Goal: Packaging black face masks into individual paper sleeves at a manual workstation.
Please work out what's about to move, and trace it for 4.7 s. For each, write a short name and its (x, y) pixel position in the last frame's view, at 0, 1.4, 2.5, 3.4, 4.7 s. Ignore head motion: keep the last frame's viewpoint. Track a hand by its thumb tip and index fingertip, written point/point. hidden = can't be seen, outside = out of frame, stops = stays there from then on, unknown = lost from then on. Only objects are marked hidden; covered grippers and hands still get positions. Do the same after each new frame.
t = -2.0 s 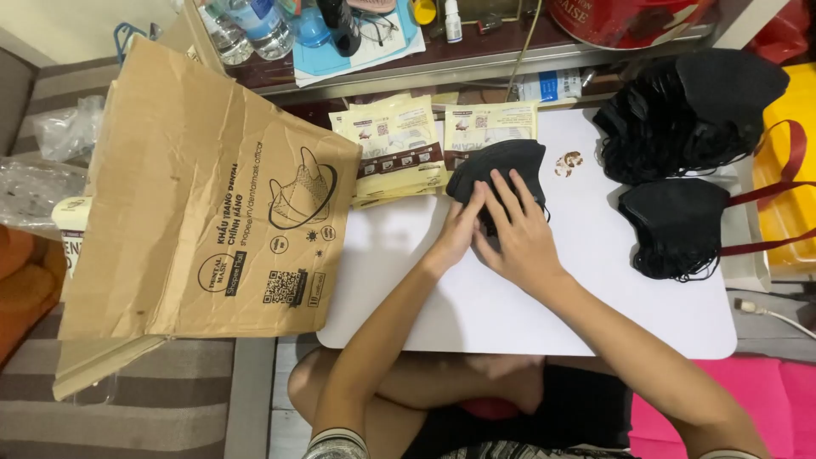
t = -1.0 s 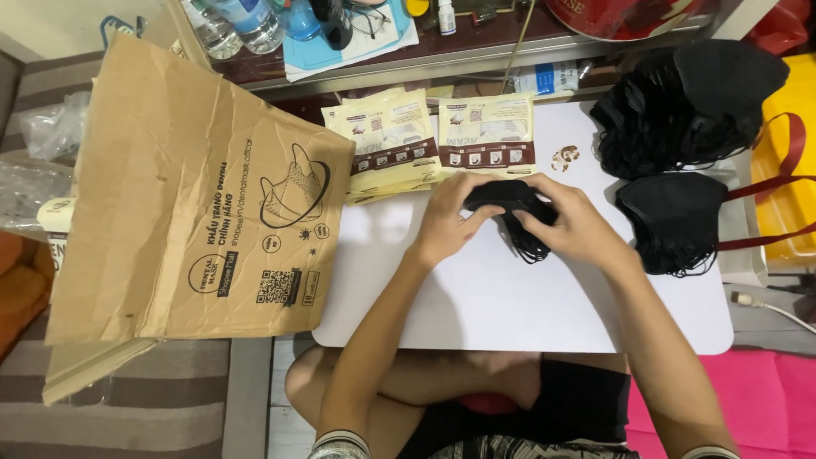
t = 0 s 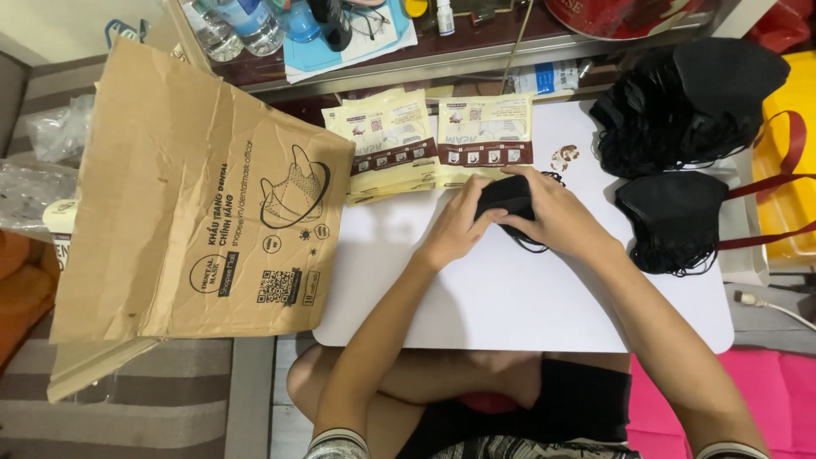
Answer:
stack of black face masks: (507, 200) (504, 205) (512, 209) (509, 216) (520, 218)
cream and brown mask sleeve: (485, 134) (485, 134) (485, 134) (498, 126) (500, 113)
left hand: (505, 209)/(495, 184) (489, 187)/(489, 171) (496, 184)/(494, 173) (473, 176)/(498, 157) (504, 175)/(511, 176)
right hand: (506, 222)/(506, 173) (502, 218)/(499, 194) (510, 220)/(512, 189) (517, 230)/(511, 198) (518, 221)/(514, 184)

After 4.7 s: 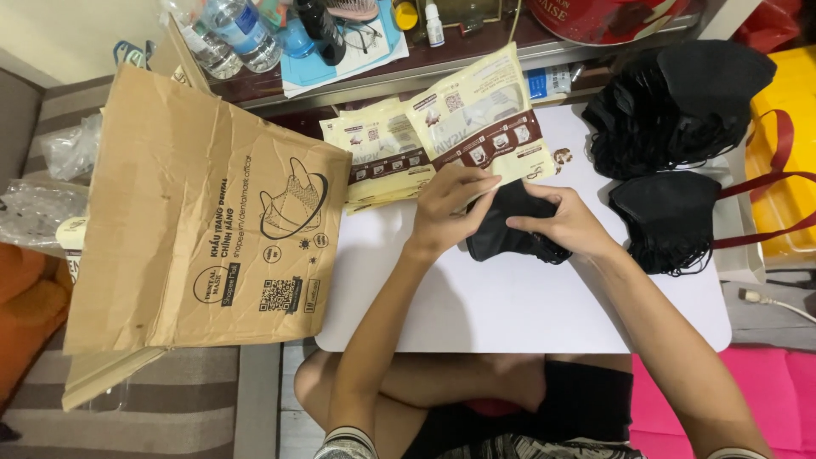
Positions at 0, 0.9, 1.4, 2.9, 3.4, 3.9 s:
stack of black face masks: (513, 222) (512, 214) (523, 205) (531, 207) (508, 184) (507, 189)
cream and brown mask sleeve: (482, 122) (486, 121) (487, 120) (498, 137) (499, 163) (511, 184)
left hand: (492, 181)/(498, 181) (505, 186)/(472, 154) (509, 189)/(478, 156) (510, 204)/(493, 177) (511, 215)/(498, 178) (526, 237)/(521, 196)
right hand: (511, 225)/(505, 190) (512, 210)/(518, 185) (525, 188)/(534, 187) (517, 183)/(533, 182) (512, 193)/(515, 182) (500, 202)/(504, 176)

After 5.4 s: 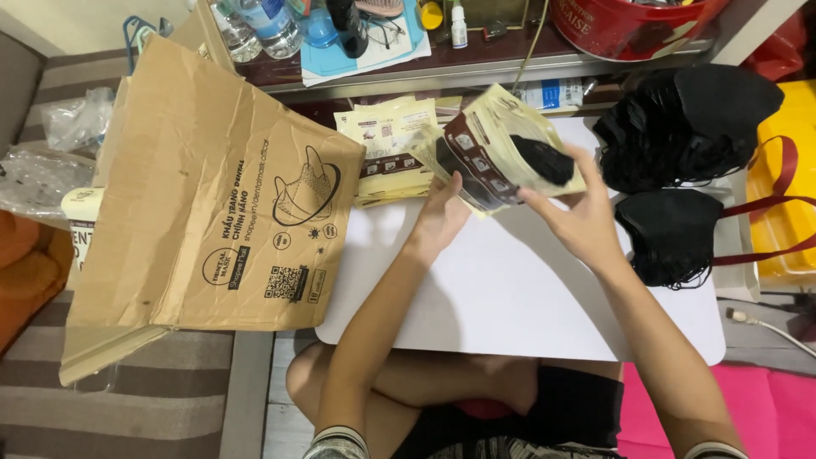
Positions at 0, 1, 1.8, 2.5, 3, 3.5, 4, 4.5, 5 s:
stack of black face masks: (533, 158) (507, 185) (532, 184) (523, 185) hidden hidden hidden hidden (505, 233)
cream and brown mask sleeve: (500, 150) (492, 183) (513, 184) (515, 195) (512, 183) (517, 197) (515, 195) (517, 208) (508, 217)
left hand: (461, 170)/(462, 150) (515, 211)/(510, 191) (542, 220)/(542, 185) (520, 208)/(522, 180) (544, 223)/(520, 198) (505, 201)/(500, 182) (533, 234)/(499, 207) (524, 227)/(513, 196) (492, 200)/(489, 189)
right hand: (518, 196)/(555, 143) (538, 193)/(515, 192) (560, 181)/(537, 171) (551, 182)/(526, 175) (535, 197)/(532, 191) (543, 179)/(538, 186) (534, 188)/(531, 193) (530, 194)/(537, 204) (534, 195)/(539, 202)

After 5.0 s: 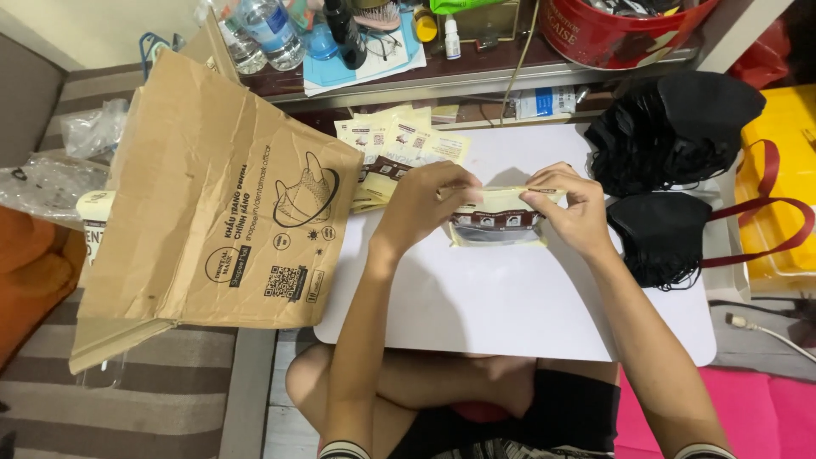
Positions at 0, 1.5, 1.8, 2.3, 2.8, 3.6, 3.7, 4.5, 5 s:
stack of black face masks: (495, 229) hidden hidden hidden (228, 150) (83, 159) (34, 155) hidden hidden
cream and brown mask sleeve: (497, 214) (491, 227) (487, 232) (485, 236) (187, 137) (41, 174) (0, 159) (100, 202) hidden
left hand: (481, 197)/(478, 187) (489, 218)/(483, 208) (482, 203)/(471, 213) (479, 212)/(471, 224) (87, 104)/(72, 131) outside outside (58, 206)/(94, 219) (35, 290)/(76, 295)
right hand: (523, 194)/(528, 201) (505, 210)/(505, 211) (495, 223)/(497, 211) (504, 210)/(504, 215) (483, 225)/(482, 187) (466, 235)/(456, 210) (465, 235)/(455, 210) (464, 240)/(458, 225) (476, 231)/(472, 213)

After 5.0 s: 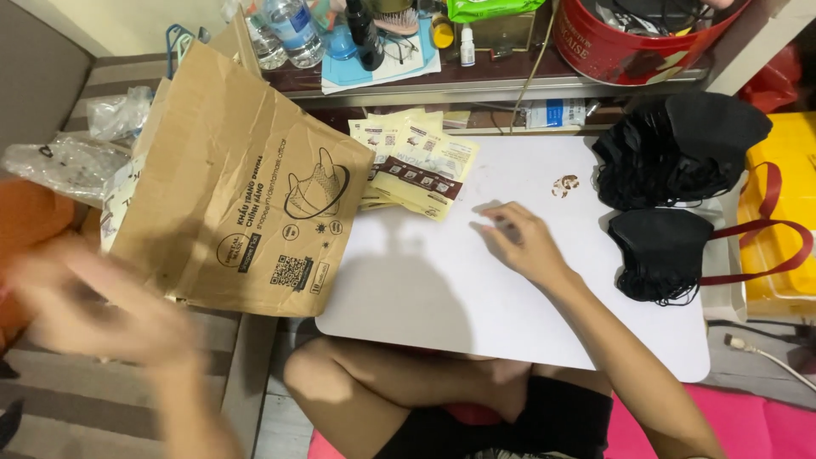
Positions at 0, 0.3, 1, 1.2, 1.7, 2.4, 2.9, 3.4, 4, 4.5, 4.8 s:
small pile of black face masks: (660, 252) (660, 252) (660, 252) (660, 252) (660, 252) (660, 252) (660, 252) (660, 252) (660, 252) (660, 252) (657, 232)
black face mask: hidden hidden (666, 218) (664, 216) (658, 219) (657, 217) (658, 206) (516, 186) (510, 191) (503, 191) (499, 194)
left hand: (70, 256)/(106, 264) (435, 267)/(436, 267) (513, 208)/(524, 216) (516, 198)/(529, 202) (494, 190)/(512, 194) (489, 188)/(512, 192) (490, 188)/(510, 189) (496, 184)/(519, 190) (463, 159)/(497, 165) (488, 177)/(496, 167) (492, 183)/(492, 153)
right hand: (483, 231)/(480, 214) (592, 222)/(602, 214) (649, 232)/(651, 220) (642, 231)/(642, 223) (638, 232)/(644, 226) (633, 227)/(636, 217) (632, 218)/(635, 208) (493, 210)/(496, 198) (537, 186)/(541, 195) (554, 200)/(557, 204) (608, 224)/(634, 206)

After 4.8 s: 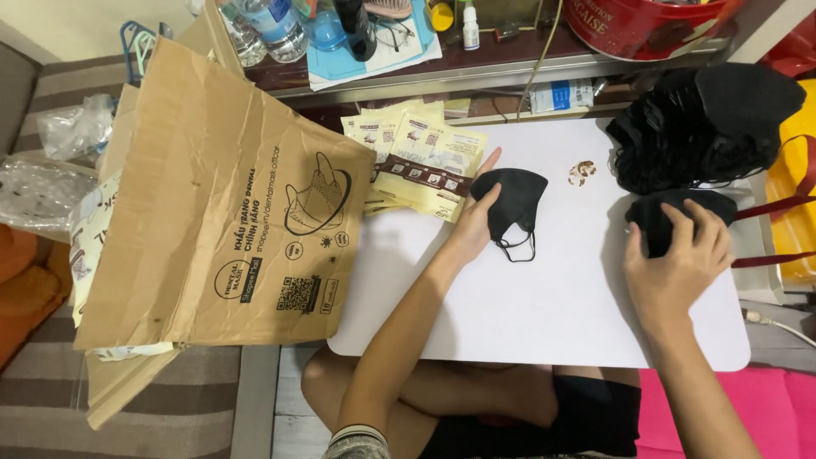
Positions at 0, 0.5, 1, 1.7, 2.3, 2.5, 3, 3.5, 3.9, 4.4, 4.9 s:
small pile of black face masks: (681, 227) (683, 228) (656, 230) (577, 151) stops
black face mask: (511, 198) (512, 199) (509, 196) (497, 186) (495, 187) (495, 187) (497, 187) (496, 185) (492, 186) (501, 195) (502, 191)
black face mask: hidden hidden hidden hidden (568, 139) (579, 137) (574, 142) (499, 181) (495, 182) (503, 193) (503, 188)
left hand: (504, 187)/(501, 152) (499, 183)/(507, 158) (493, 179)/(501, 154) (474, 170)/(478, 145) (472, 170)/(479, 148) (472, 170)/(479, 147) (470, 171)/(479, 147) (441, 175)/(486, 144) (473, 171)/(475, 145) (480, 174)/(487, 154) (487, 177)/(485, 149)
right hand: (635, 225)/(665, 206) (639, 234)/(657, 219) (621, 253)/(656, 217) (545, 163)/(566, 134) (557, 183)/(550, 148) (570, 171)/(568, 143) (556, 169)/(560, 139) (478, 224)/(482, 187) (490, 222)/(486, 189) (521, 193)/(531, 184) (525, 184)/(539, 183)

